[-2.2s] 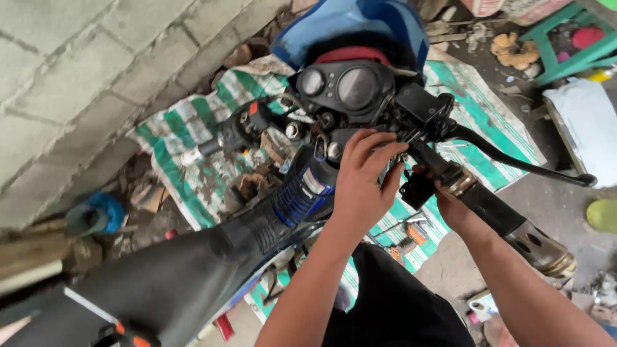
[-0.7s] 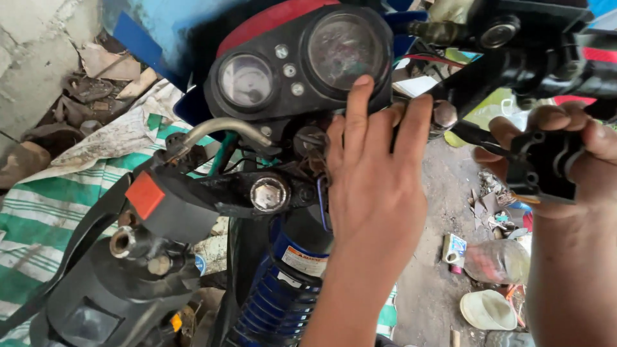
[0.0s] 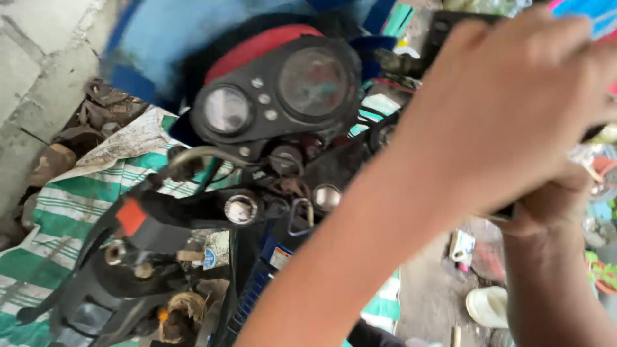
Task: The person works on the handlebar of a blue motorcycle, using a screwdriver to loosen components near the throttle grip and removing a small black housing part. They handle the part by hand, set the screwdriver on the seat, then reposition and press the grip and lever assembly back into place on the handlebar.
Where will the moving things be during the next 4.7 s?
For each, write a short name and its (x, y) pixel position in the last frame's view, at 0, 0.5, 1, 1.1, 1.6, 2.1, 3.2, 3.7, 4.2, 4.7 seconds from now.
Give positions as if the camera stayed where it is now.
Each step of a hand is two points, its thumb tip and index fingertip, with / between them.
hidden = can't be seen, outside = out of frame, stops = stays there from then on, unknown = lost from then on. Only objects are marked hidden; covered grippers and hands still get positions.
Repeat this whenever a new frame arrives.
small black switch housing: (503, 210) (486, 183) (485, 187) (483, 186) (486, 192) hidden (452, 198) (440, 201) (413, 198) (382, 170)
left hand: (547, 102)/(558, 101) (555, 118)/(541, 103) unknown
right hand: (538, 157)/(525, 143) (520, 152)/(520, 122) (519, 149)/(512, 119) (518, 148)/(512, 114) (512, 158)/(503, 108) (402, 186)/(403, 179) (476, 204)/(473, 192) (480, 186)/(463, 190) (418, 171)/(410, 175) (373, 154)/(358, 150)

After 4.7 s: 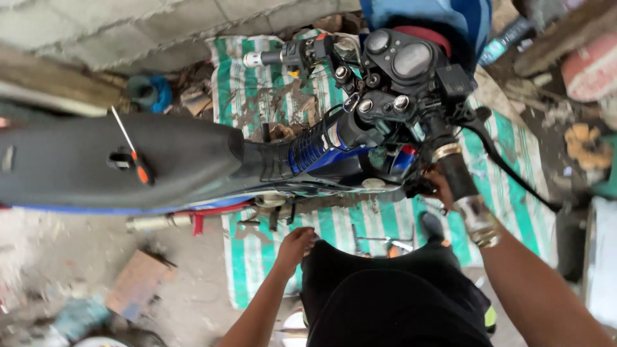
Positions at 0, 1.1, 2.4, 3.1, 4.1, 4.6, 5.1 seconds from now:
small black switch housing: (419, 185) (439, 189) (452, 187) (451, 178) (457, 179) (461, 181) (464, 180)
left hand: (313, 231)/(313, 230) (419, 200)/(411, 180) (440, 198)/(426, 189) (425, 186)/(426, 179) (431, 194)/(425, 181) (426, 193)/(423, 181) (446, 196)/(428, 178)
right hand: (426, 170)/(424, 163) (431, 174)/(422, 174) (452, 198)/(434, 173) (460, 198)/(443, 172) (453, 193)/(434, 175) (451, 190)/(436, 176) (456, 190)/(440, 177)

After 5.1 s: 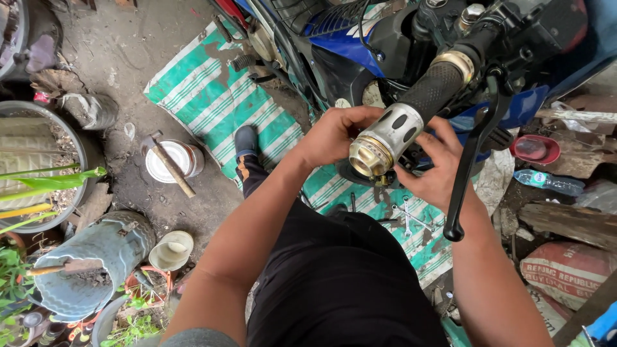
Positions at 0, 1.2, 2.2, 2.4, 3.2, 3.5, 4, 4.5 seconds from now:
small black switch housing: (413, 154) (406, 154) (401, 155) (399, 155) (403, 149) stops
left hand: (382, 147)/(391, 113) (389, 161)/(389, 140) (379, 140)/(383, 137) (377, 133)/(381, 131) (382, 134)/(385, 112) (382, 129)/(385, 107) (377, 130)/(386, 106) (358, 129)/(375, 112)
right hand: (394, 160)/(401, 127) (403, 168)/(420, 136) (398, 167)/(422, 133) (399, 167)/(421, 137) (395, 159)/(417, 130) (390, 155)/(415, 126) (386, 159)/(410, 124) (384, 149)/(411, 121)

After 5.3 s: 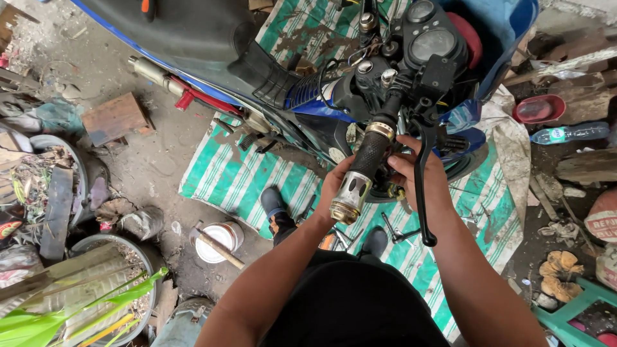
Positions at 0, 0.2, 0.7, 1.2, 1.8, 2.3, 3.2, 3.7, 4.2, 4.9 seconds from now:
small black switch housing: (390, 169) (390, 167) (389, 169) (395, 174) (407, 179) (409, 183) (422, 182) (419, 180) (426, 181) (415, 196)
left hand: (364, 178)/(361, 157) (369, 180)/(367, 158) (365, 169)/(365, 145) (407, 197)/(395, 148) (406, 198)/(393, 158) (401, 183)/(394, 157) (405, 182)/(402, 161) (404, 181)/(403, 159) (406, 172)/(415, 161) (400, 195)/(399, 183)
right hand: (392, 157)/(398, 137) (395, 157)/(400, 138) (397, 159)/(396, 145) (415, 173)/(416, 156) (415, 206)/(402, 151) (414, 200)/(403, 161) (421, 203)/(418, 162) (423, 201)/(421, 162) (433, 203)/(436, 162) (413, 206)/(421, 174)

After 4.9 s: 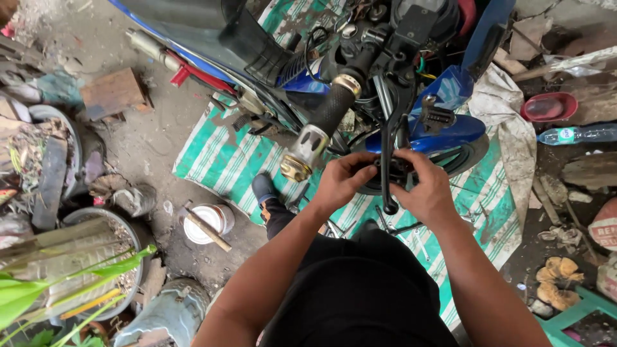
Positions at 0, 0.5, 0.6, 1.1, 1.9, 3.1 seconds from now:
small black switch housing: (390, 172) (379, 170) (379, 170) (373, 167) (374, 169) (377, 174)
left hand: (374, 169)/(375, 156) (358, 166)/(367, 158) (359, 168)/(365, 159) (348, 155)/(346, 163) (346, 159)/(343, 141) (340, 164)/(348, 160)
right hand: (389, 183)/(398, 148) (393, 184)/(400, 160) (395, 184)/(402, 160) (390, 186)/(398, 159) (390, 193)/(399, 165) (383, 191)/(393, 165)

